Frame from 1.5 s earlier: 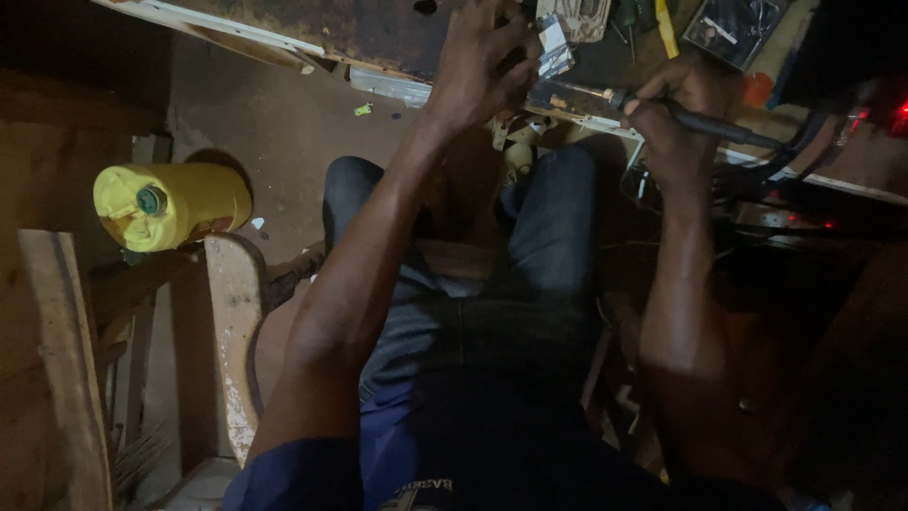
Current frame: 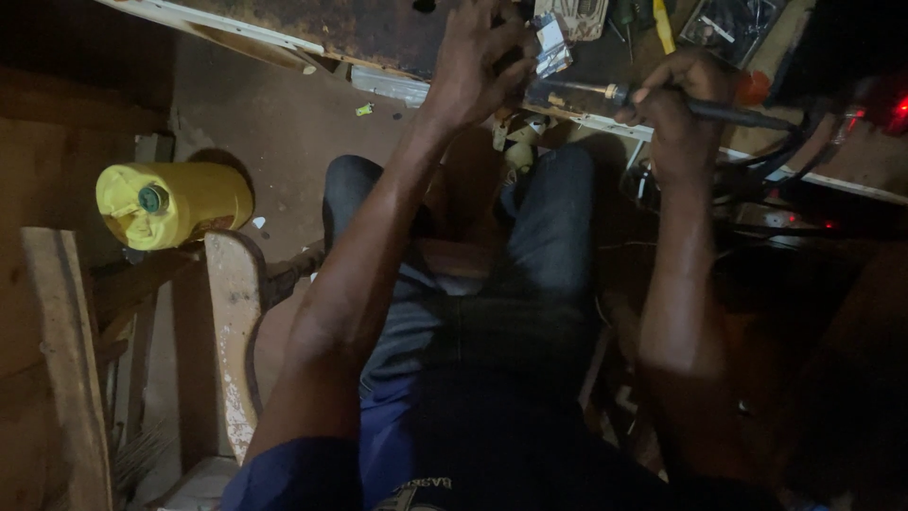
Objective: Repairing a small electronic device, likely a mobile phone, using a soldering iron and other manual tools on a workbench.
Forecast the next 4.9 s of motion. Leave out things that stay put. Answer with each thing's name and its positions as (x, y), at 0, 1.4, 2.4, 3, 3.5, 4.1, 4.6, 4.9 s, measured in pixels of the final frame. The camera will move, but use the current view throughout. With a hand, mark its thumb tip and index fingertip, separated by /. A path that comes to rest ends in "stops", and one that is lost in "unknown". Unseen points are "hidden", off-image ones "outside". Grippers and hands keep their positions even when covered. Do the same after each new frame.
right hand: (639, 92)/(648, 91) (623, 99)/(635, 99) (634, 98)/(647, 91) (632, 97)/(647, 88) (624, 106)/(644, 97) (628, 106)/(648, 92) stops

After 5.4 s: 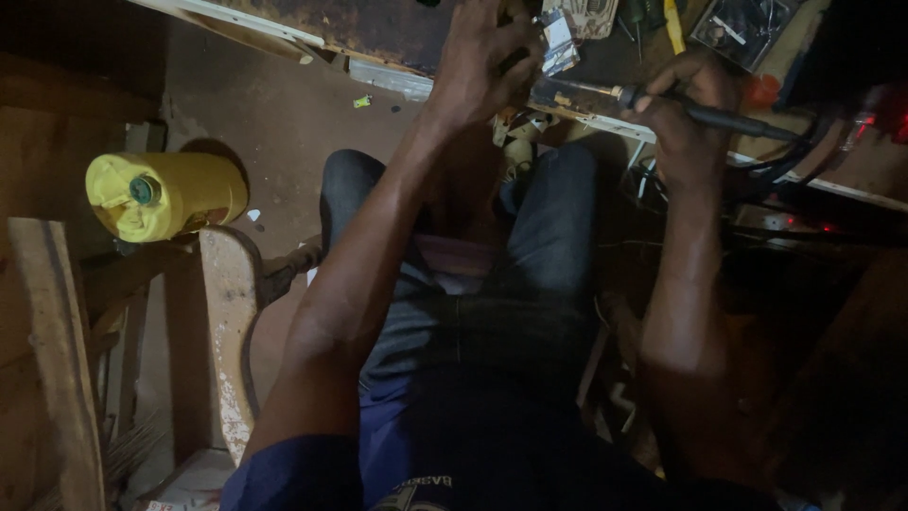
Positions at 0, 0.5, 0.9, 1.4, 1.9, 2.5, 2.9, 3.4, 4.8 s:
black-handled soldering iron: (687, 111) (687, 110) (684, 114) (685, 110) (693, 107) (687, 111) (683, 109) (684, 108) (727, 94)
small phone circuit board: (556, 43) (555, 42) (555, 42) (555, 42) (550, 41) (550, 41) (550, 41) (550, 41) (579, 22)
left hand: (547, 47)/(531, 53) (543, 46)/(532, 51) (543, 47)/(532, 54) (541, 44)/(529, 54) (528, 117)/(513, 107) (525, 106)/(517, 107) (522, 107)/(512, 107) (510, 88)/(529, 87) outside
right hand: (640, 98)/(656, 89) (642, 100)/(657, 89) (636, 107)/(656, 95) (639, 101)/(657, 89) (650, 98)/(665, 85) (642, 97)/(655, 87) (638, 98)/(655, 88) (641, 94)/(654, 88) (717, 81)/(722, 72)

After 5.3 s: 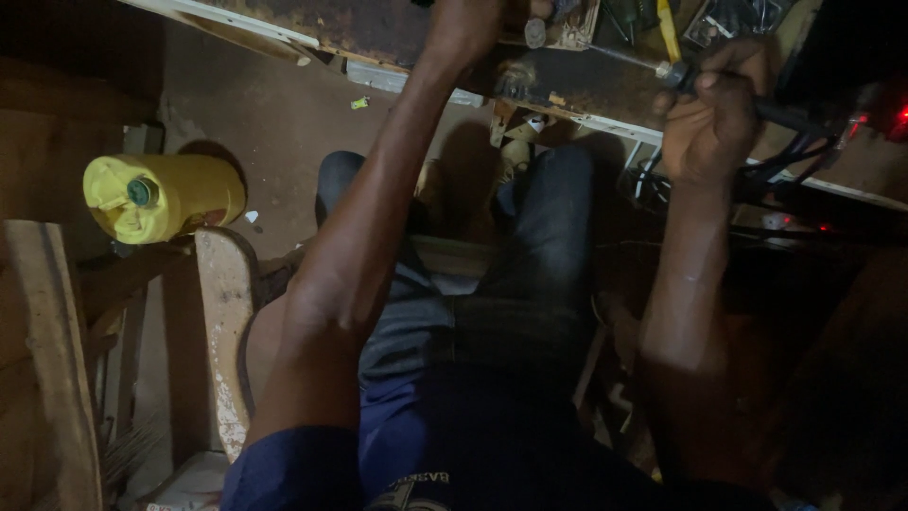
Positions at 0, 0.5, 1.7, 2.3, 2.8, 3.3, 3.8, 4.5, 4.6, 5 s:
black-handled soldering iron: (717, 94) (718, 88) (695, 103) stops
small phone circuit board: (570, 23) hidden (567, 40) stops
right hand: (705, 77)/(709, 67) (707, 74)/(715, 68) (658, 81)/(679, 73) (656, 87)/(677, 77) (661, 88)/(679, 82) (655, 89)/(674, 84) (662, 91)/(681, 80) stops

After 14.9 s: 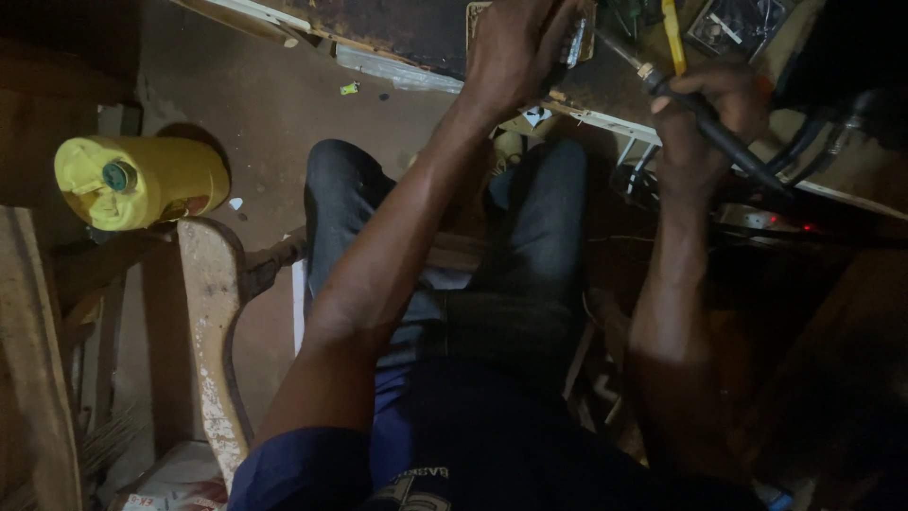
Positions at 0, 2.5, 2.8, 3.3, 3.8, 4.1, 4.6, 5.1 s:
black-handled soldering iron: (695, 111) (726, 103) (725, 103) (722, 101) (719, 100) (719, 99) (719, 102) (666, 105)
left hand: (570, 13)/outside outside (300, 34)/(302, 17) (351, 65)/(339, 43) (529, 77)/(542, 4) (518, 63)/outside (528, 45)/outside (521, 66)/(507, 5)
right hand: (664, 93)/(677, 92) (703, 87)/(720, 76) (698, 87)/(718, 74) (695, 88)/(714, 71) (693, 86)/(712, 73) (695, 84)/(711, 71) (692, 85)/(709, 73) (635, 100)/(646, 80)

